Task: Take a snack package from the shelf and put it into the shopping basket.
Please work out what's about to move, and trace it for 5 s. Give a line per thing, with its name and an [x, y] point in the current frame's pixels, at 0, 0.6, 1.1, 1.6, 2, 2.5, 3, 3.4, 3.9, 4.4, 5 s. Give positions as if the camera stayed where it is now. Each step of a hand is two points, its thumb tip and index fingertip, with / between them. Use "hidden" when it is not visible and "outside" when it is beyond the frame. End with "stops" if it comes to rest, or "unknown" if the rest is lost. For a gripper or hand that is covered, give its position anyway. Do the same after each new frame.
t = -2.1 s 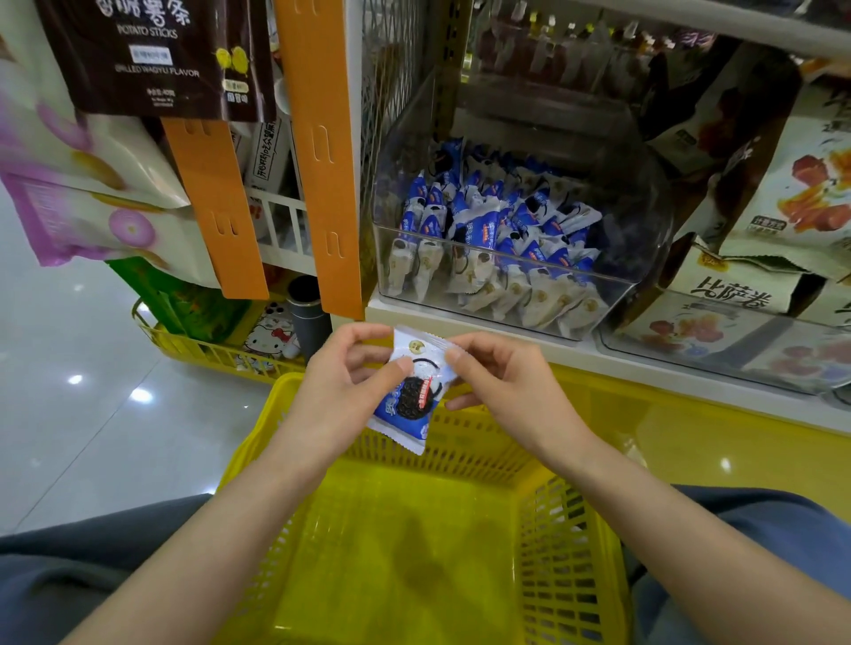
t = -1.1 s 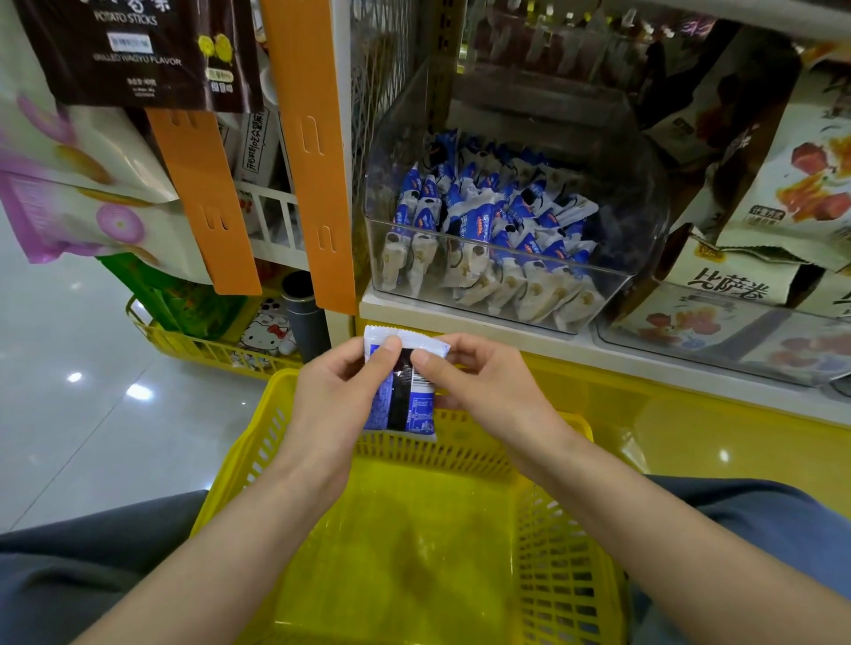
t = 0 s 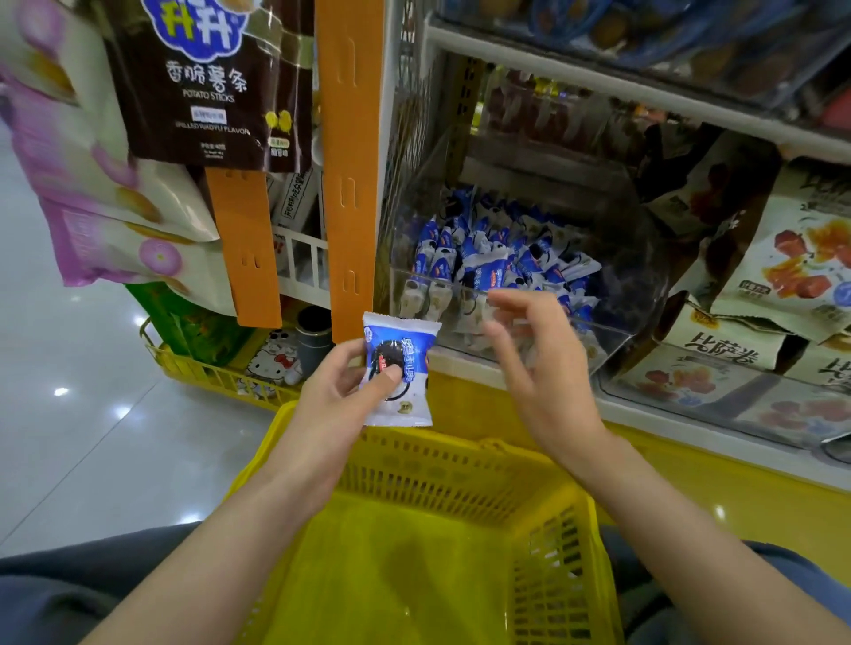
blue and white cookie packet: [398, 370] [392, 341] [412, 347] [437, 378] [513, 227] [456, 305] stops
blue and white cookie packet: [484, 283] [476, 240] [360, 361] [379, 365] [390, 362] [368, 352] [376, 361] [419, 408] [449, 402] [452, 438] [476, 471]
left hand: [403, 365]/[397, 341] [398, 345]/[386, 317] [421, 357]/[400, 293] [434, 388]/[401, 328] [419, 380]/[390, 327] [405, 372]/[376, 321] [410, 365]/[384, 322] [420, 377]/[420, 380] [429, 394]/[423, 380] [415, 388]/[424, 406] [469, 474]/[464, 446]
right hand: [484, 322]/[484, 286] [487, 230]/[499, 240] [439, 342]/[417, 329] [443, 361]/[439, 347] [518, 203]/[530, 212] [443, 290]/[465, 284] [462, 235]/[460, 238] [441, 369]/[433, 385] [478, 396]/[467, 396] [435, 427]/[448, 398] [483, 415]/[487, 429]

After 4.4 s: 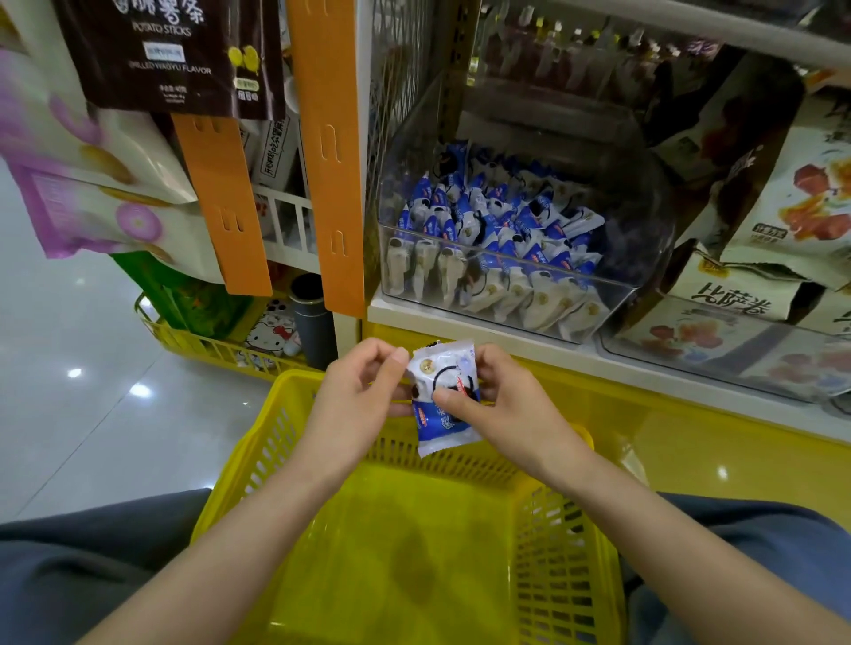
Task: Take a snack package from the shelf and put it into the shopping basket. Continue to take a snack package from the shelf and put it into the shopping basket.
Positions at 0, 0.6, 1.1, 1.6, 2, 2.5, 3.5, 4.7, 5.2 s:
blue and white cookie packet: [445, 396] [473, 431] [484, 504] [462, 547] [458, 545] stops
blue and white cookie packet: [485, 279] [485, 279] [485, 279] [485, 279] [485, 279] [485, 279] [477, 275] [430, 402] [432, 417]
left hand: [408, 349]/[418, 366] [466, 435]/[461, 407] [481, 508]/[475, 493] [461, 554]/[450, 532] [450, 548]/[440, 523] [461, 373]/[461, 346] [442, 261]/[440, 239] [436, 370]/[436, 373] [430, 361]/[432, 377]
right hand: [429, 388]/[443, 358] [479, 375]/[484, 389] [593, 457]/[595, 443] [594, 476]/[587, 459] [590, 479]/[590, 460] [586, 452]/[578, 441] [489, 235]/[485, 245] [433, 371]/[436, 373] [437, 371]/[435, 379]

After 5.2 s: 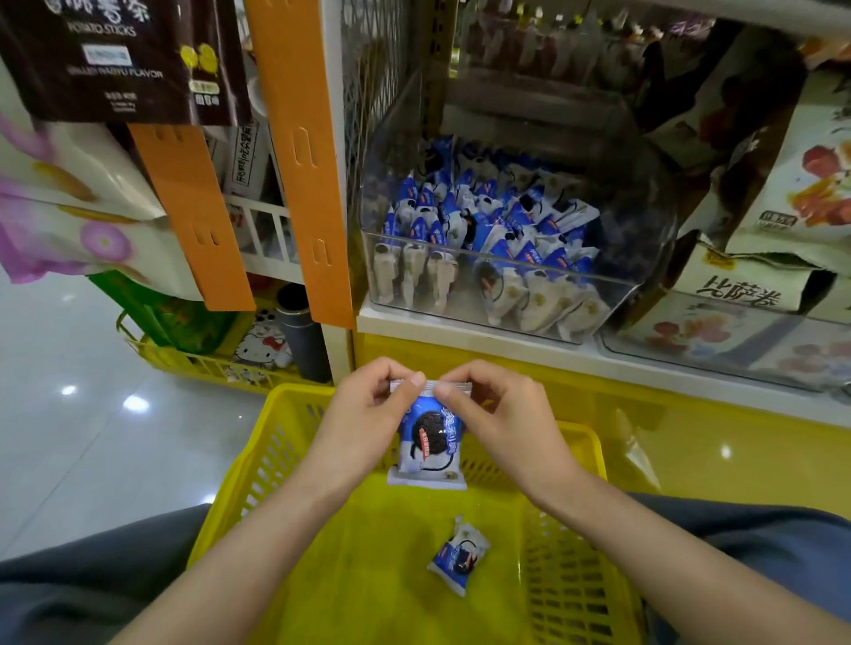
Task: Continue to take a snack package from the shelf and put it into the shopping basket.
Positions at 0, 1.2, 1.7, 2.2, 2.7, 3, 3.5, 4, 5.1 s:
blue and white cookie packet: [429, 434] [425, 460] [427, 390] [448, 387] [453, 399] [443, 407] [451, 400] [458, 397] [414, 327]
left hand: [424, 373]/[427, 391] [423, 404]/[425, 425] [411, 367]/[436, 387] [434, 386]/[435, 354] [443, 409]/[449, 382] [426, 395]/[427, 381] [436, 403]/[447, 375] [454, 404]/[465, 387] [422, 320]/[417, 303]
right hand: [432, 384]/[430, 394] [424, 421]/[430, 417] [435, 416]/[437, 413] [459, 383]/[446, 364] [442, 399]/[461, 376] [427, 410]/[448, 386] [444, 390]/[459, 361] [472, 360]/[474, 364] [493, 242]/[511, 255]

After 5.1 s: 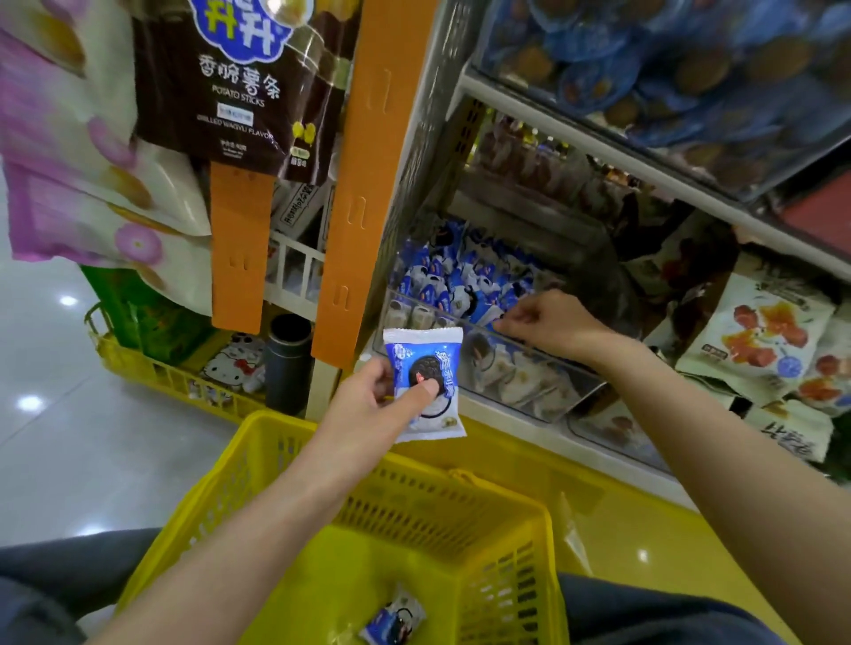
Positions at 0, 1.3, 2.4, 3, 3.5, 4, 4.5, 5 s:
blue and white cookie packet: [424, 383] [431, 405] [481, 326] [469, 334] [471, 344] stops
blue and white cookie packet: [491, 350] hidden [407, 389] [406, 391] [411, 403] [430, 458] [426, 472] [436, 418]
left hand: [434, 379]/[430, 363] [413, 381]/[433, 375] [387, 363]/[398, 356] [379, 363]/[396, 363] [391, 373]/[401, 371] [430, 439]/[439, 430] [427, 425]/[419, 451] [436, 434]/[426, 416]
right hand: [491, 320]/[504, 334] [463, 378]/[456, 370] [471, 330]/[485, 325] [454, 308]/[471, 320] [472, 295]/[466, 295] [445, 422]/[440, 430] [430, 439]/[434, 446] [467, 416]/[463, 423]

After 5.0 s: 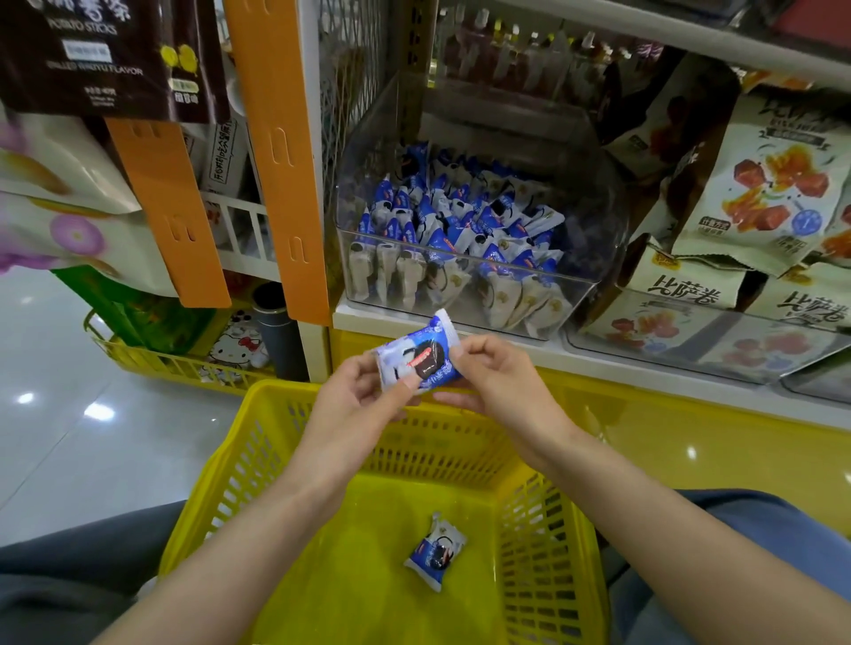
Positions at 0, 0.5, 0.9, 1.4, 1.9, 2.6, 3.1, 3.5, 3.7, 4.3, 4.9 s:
blue and white cookie packet: [419, 356] [401, 395] [405, 421] [411, 425] [404, 394] [404, 364] [407, 384] [413, 394] [406, 406] [412, 399] [402, 376]
left hand: [414, 371]/[404, 355] [381, 358]/[392, 376] [410, 378]/[418, 386] [411, 369]/[413, 385] [427, 397]/[427, 377] [398, 358]/[408, 342] [403, 387]/[407, 318] [404, 372]/[416, 372] [400, 379]/[396, 380] [395, 391]/[409, 364] [391, 355]/[406, 354]
right hand: [448, 348]/[444, 355] [394, 407]/[402, 364] [413, 367]/[417, 394] [411, 383]/[417, 381] [430, 355]/[417, 360] [405, 378]/[414, 341] [401, 415]/[411, 358] [398, 391]/[424, 344] [395, 391]/[416, 362] [406, 381]/[411, 356] [381, 407]/[404, 345]

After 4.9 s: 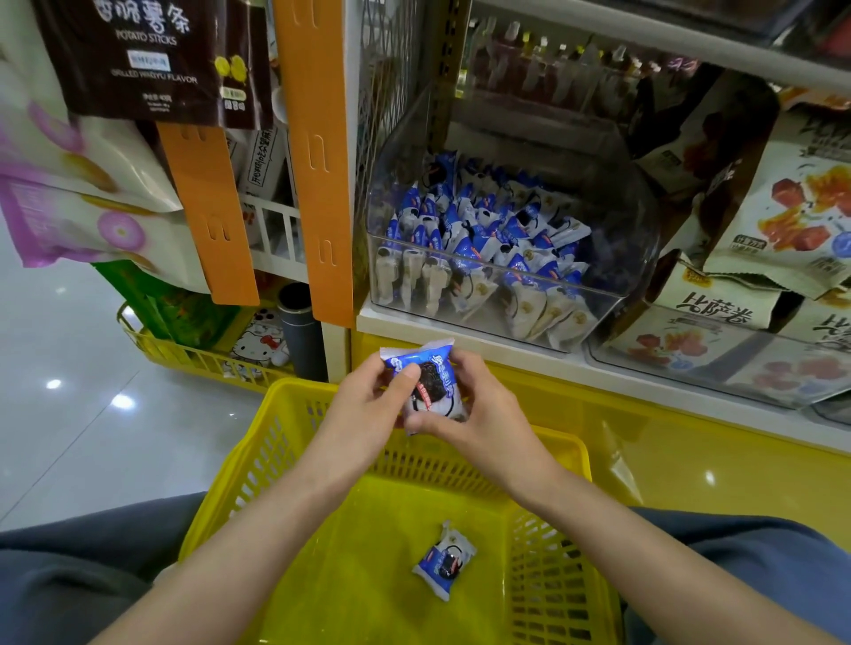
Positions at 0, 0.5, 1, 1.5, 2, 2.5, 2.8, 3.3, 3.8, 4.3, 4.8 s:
blue and white cookie packet: [424, 382] [430, 353] [429, 333] [428, 318] [441, 333] [490, 299] [535, 238] [497, 278] [494, 284] [491, 294] [491, 294]
blue and white cookie packet: [525, 302] [525, 302] [529, 295] [530, 215] [446, 395] [427, 356] [424, 351] [423, 341] [429, 355] [443, 405] [435, 408]
left hand: [414, 360]/[429, 359] [422, 338]/[436, 333] [416, 316]/[419, 311] [416, 311]/[406, 298] [414, 334]/[430, 322] [427, 332]/[441, 321] [412, 325]/[425, 321] [408, 314]/[422, 308] [410, 323]/[424, 329] [446, 370]/[451, 365] [440, 368]/[442, 373]
right hand: [403, 411]/[428, 350] [471, 333]/[461, 308] [503, 249]/[513, 252] [541, 158]/[534, 159] [467, 303]/[457, 306] [484, 285]/[480, 289] [532, 218]/[547, 215] [465, 255]/[490, 275] [496, 251]/[480, 247] [447, 368]/[438, 371] [446, 369]/[444, 374]

